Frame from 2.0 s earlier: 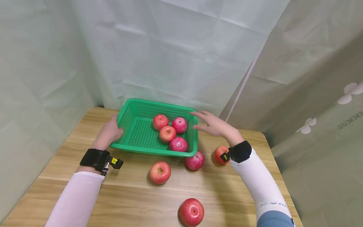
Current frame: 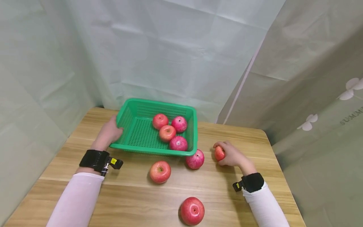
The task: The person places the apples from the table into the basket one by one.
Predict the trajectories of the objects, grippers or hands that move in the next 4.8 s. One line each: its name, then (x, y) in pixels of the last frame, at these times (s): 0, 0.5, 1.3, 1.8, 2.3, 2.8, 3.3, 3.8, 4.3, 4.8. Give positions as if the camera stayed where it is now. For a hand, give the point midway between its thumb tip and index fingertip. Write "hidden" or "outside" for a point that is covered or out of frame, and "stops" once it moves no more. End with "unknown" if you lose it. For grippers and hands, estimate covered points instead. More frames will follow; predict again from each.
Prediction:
orange-red apple: (223, 153) (223, 154) (223, 153) (224, 152) (224, 150) (223, 143) (219, 137) (207, 127) (190, 128) (173, 131)
right hand: (211, 157) (211, 156) (211, 156) (211, 155) (212, 153) (211, 144) (208, 137) (195, 127) (178, 128) (161, 129)

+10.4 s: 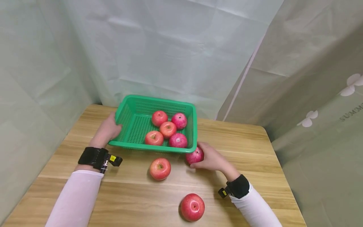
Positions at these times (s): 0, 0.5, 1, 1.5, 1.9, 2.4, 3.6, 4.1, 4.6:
dark pink apple: (195, 156) (194, 156) (194, 156) (194, 156) (194, 155) (198, 151) (209, 145) (212, 127) (178, 117)
right hand: (184, 155) (181, 156) (182, 157) (182, 157) (183, 155) (187, 151) (196, 146) (201, 123) (169, 114)

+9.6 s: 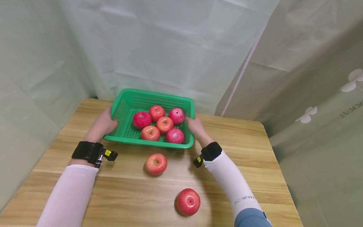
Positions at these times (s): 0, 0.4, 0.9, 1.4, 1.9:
left hand: (108, 113) (107, 113) (108, 110) (107, 105) (120, 109)

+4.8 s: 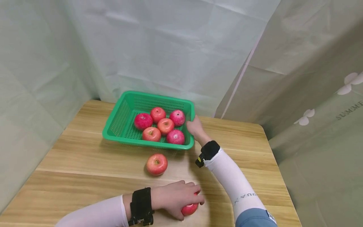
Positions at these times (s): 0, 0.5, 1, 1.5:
large red apple: (188, 202) (186, 199) (181, 176) (166, 154)
left hand: (186, 213) (187, 208) (182, 183) (169, 161)

